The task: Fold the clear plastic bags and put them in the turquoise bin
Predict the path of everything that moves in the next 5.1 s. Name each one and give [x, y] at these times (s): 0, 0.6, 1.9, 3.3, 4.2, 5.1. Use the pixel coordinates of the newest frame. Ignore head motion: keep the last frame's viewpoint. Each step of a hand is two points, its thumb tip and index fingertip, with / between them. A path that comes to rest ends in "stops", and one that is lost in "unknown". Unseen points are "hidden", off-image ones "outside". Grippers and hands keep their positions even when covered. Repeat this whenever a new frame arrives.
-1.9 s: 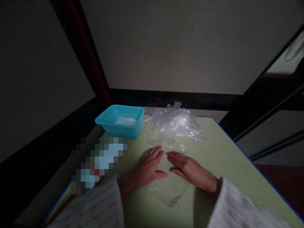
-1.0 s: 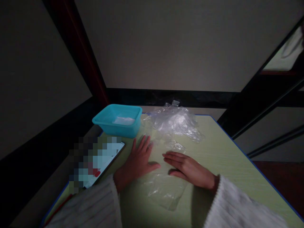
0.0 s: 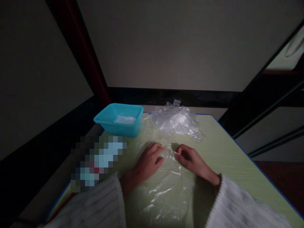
left hand: [161, 158]/[166, 152] [163, 161]/[167, 150] [162, 161]/[165, 147] [162, 161]/[163, 143] [167, 166]/[168, 149] [173, 196]/[178, 193]
right hand: [175, 154]/[179, 157] [187, 142]/[192, 140] [171, 158]/[167, 142] [179, 154]/[166, 144] [184, 163]/[181, 151] [190, 165]/[195, 165]

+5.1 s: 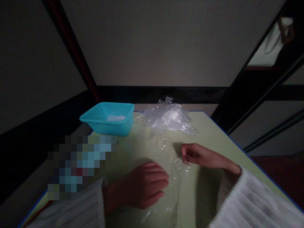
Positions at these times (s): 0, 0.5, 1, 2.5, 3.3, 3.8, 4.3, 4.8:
left hand: [164, 193]/[170, 190] [169, 212]/[173, 208] [165, 205]/[160, 207] [173, 215]/[178, 209] [131, 144]/[134, 140] [142, 144]/[141, 138] [146, 144]/[146, 142] [153, 169]/[160, 151]
right hand: [182, 159]/[187, 159] [178, 159]/[175, 154] [169, 153]/[168, 149] [171, 151]/[166, 149] [167, 158]/[165, 162] [166, 160]/[165, 165] [166, 160]/[166, 166] [167, 158]/[165, 162]

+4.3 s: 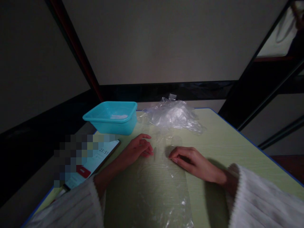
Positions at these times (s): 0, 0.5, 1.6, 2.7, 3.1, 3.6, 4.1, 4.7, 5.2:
left hand: [151, 142]/[151, 140] [159, 169]/[165, 149] [148, 149]/[153, 139] [165, 185]/[169, 162] [162, 180]/[167, 157] [162, 179]/[166, 154] [162, 178]/[167, 154] [158, 168]/[167, 152] [156, 163]/[165, 153]
right hand: [173, 159]/[173, 165] [174, 156]/[172, 161] [173, 168]/[165, 165] [170, 197]/[159, 158] [180, 210]/[161, 160] outside/[158, 211] unknown

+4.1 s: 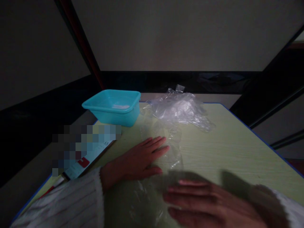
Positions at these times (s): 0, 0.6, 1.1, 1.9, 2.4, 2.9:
left hand: [163, 174]/[169, 149] [159, 163]/[169, 148] [157, 159]/[167, 149] [155, 170]/[166, 162] [159, 178]/[168, 170] [152, 173]/[161, 173]

